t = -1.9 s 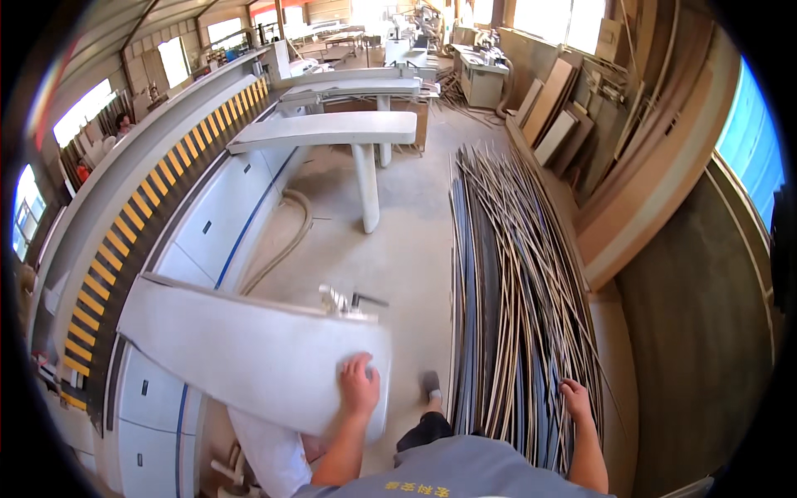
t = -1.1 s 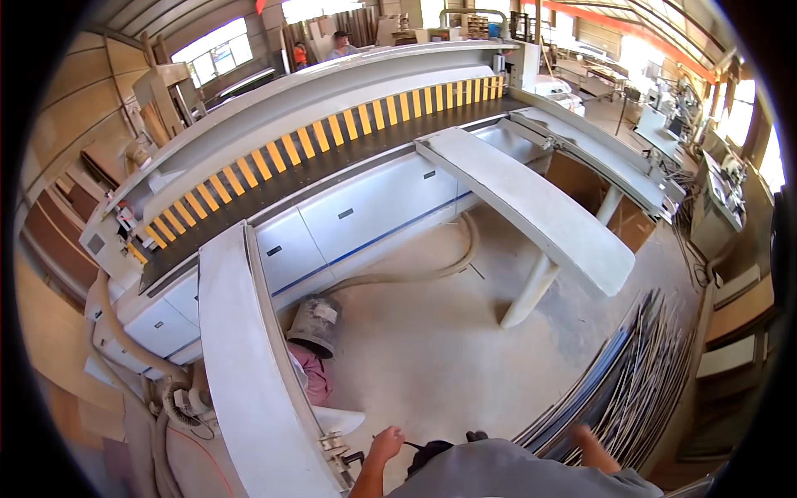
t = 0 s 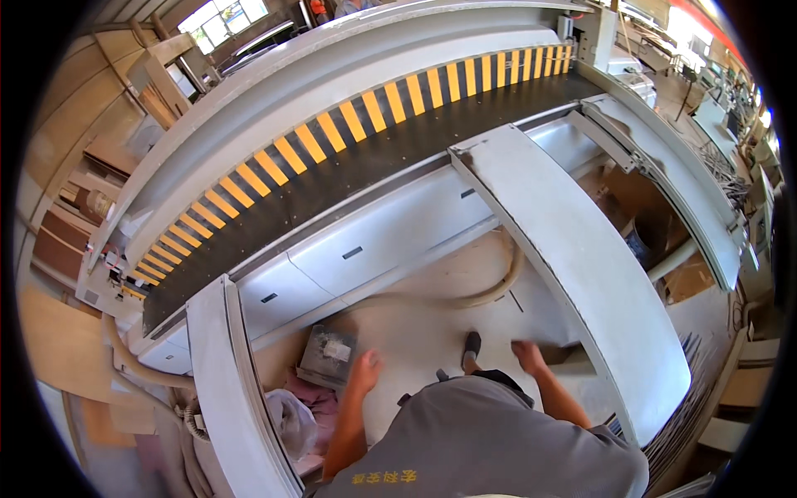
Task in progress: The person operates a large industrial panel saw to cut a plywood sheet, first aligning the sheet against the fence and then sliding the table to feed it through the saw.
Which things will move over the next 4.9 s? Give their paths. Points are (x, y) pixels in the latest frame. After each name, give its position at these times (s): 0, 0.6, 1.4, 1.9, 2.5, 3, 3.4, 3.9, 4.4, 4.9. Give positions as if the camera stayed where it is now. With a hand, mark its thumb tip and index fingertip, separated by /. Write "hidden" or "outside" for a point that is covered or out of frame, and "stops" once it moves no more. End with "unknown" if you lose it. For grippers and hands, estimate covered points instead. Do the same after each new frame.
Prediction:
left hand: (383, 360)/(375, 352) (356, 282)/(347, 270) (355, 197)/(354, 188) (359, 194)/(359, 185) (368, 177)/(368, 169) (370, 174)/(370, 166) (374, 164)/(375, 158) (379, 163)/(380, 157) (393, 156)/(395, 146) (393, 161)/(385, 152)
right hand: (514, 347)/(514, 345) (526, 214)/(538, 199) (535, 219)/(552, 208) (534, 220)/(552, 209) (534, 220)/(551, 209) (534, 222)/(551, 210) (534, 220)/(550, 209) (535, 224)/(549, 211) stops

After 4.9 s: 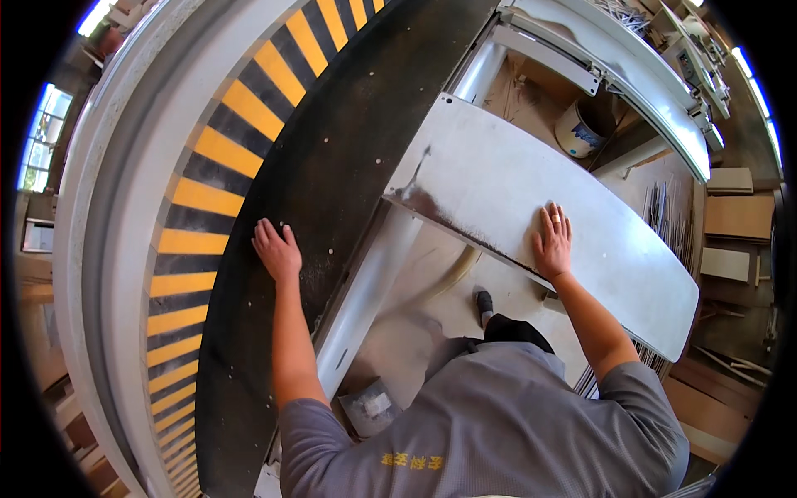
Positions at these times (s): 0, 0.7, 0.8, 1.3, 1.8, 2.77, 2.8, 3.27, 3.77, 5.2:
long thin wooden offcut strip: hidden hidden hidden (262, 148) (262, 148) (262, 148) (262, 148) (282, 150) (303, 202) hidden
left hand: (285, 224)/(264, 216) (322, 256)/(302, 240) (402, 283)/(392, 257) (475, 317)/(472, 299) (472, 325)/(468, 307) (299, 146)/(280, 133) (291, 144)/(271, 132) (289, 139)/(284, 143) (287, 266)/(280, 260) unknown
right hand: (539, 235)/(546, 207) (534, 233)/(542, 208) (536, 229)/(545, 204) (529, 234)/(542, 206) (524, 234)/(536, 206) (534, 200)/(546, 177) (534, 200)/(546, 177) (540, 204)/(551, 180) unknown

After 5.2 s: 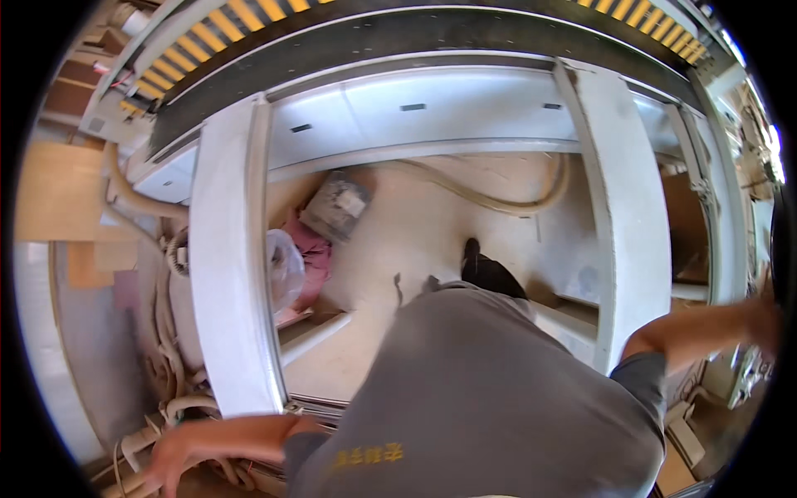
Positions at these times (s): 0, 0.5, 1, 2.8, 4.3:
large dark plywood sheet printed TRX: hidden (362, 18) (372, 37) (403, 78) (581, 174)
left hand: (142, 463)/(150, 478) (209, 259)/(194, 271) (398, 446)/(397, 445) (294, 234)/(305, 231) (323, 311)/(338, 310)

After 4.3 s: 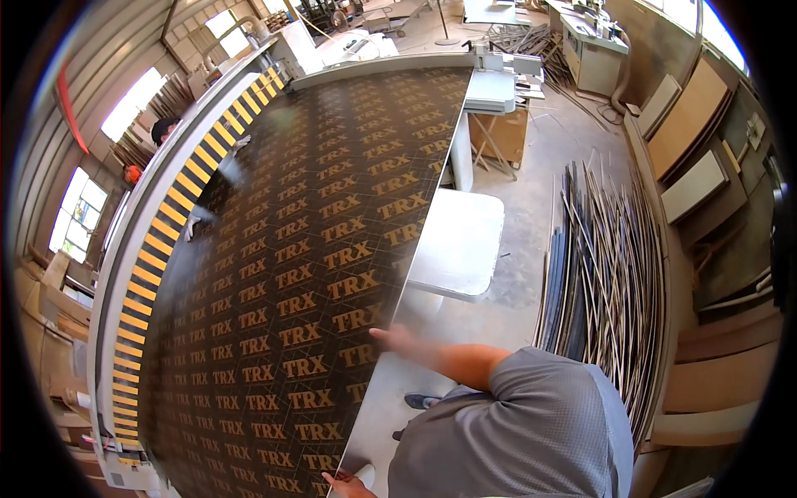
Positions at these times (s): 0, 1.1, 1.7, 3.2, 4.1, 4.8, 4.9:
large dark plywood sheet printed TRX: (299, 255) (235, 323) (220, 332) (234, 332) stops
right hand: (371, 330)/(379, 337) (384, 327)/(380, 331) (389, 317)/(387, 317) (386, 318)/(386, 320) (383, 320)/(387, 324) stops

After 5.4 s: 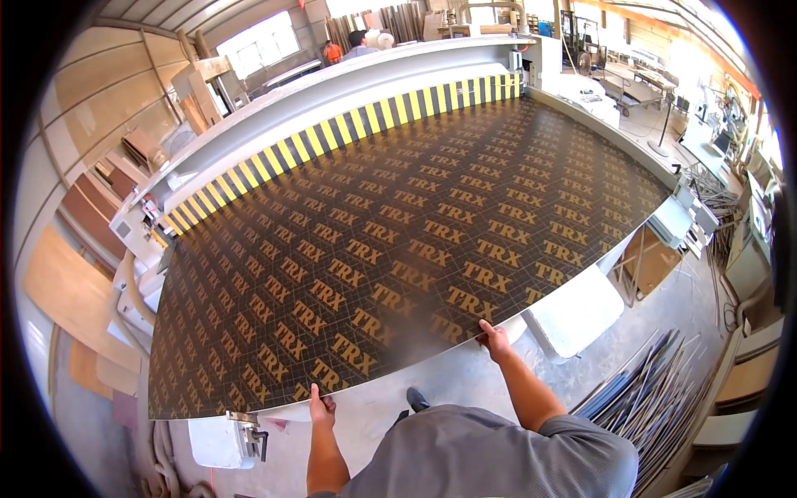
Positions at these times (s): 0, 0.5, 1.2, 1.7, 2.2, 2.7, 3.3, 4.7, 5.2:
large dark plywood sheet printed TRX: (376, 224) (374, 225) (375, 225) (375, 219) (365, 221) (358, 211) (510, 170) stops
left hand: (313, 381)/(321, 392) (312, 382)/(320, 392) (313, 381)/(321, 392) (268, 353)/(269, 352) (285, 360)/(270, 356) (284, 356)/(270, 351) (294, 370)/(280, 364) unknown
right hand: (482, 319)/(479, 326) (482, 319)/(479, 327) (483, 319)/(480, 327) (519, 268)/(516, 269) (512, 285)/(523, 269) (507, 283)/(523, 266) (500, 291)/(511, 272) (523, 295)/(528, 281) (506, 289)/(511, 274)

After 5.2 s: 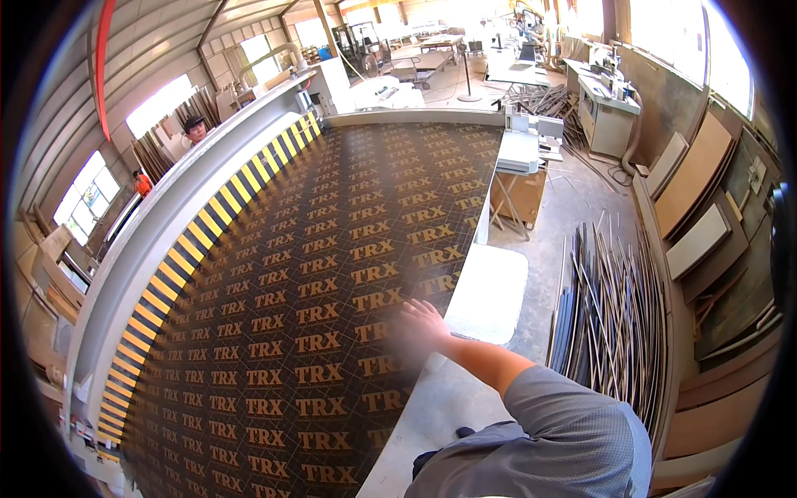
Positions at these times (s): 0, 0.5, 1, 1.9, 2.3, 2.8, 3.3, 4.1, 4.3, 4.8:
large dark plywood sheet printed TRX: (310, 275) (310, 275) (310, 275) (310, 275) (310, 275) (310, 275) (310, 275) (191, 387) (187, 396) (192, 365)

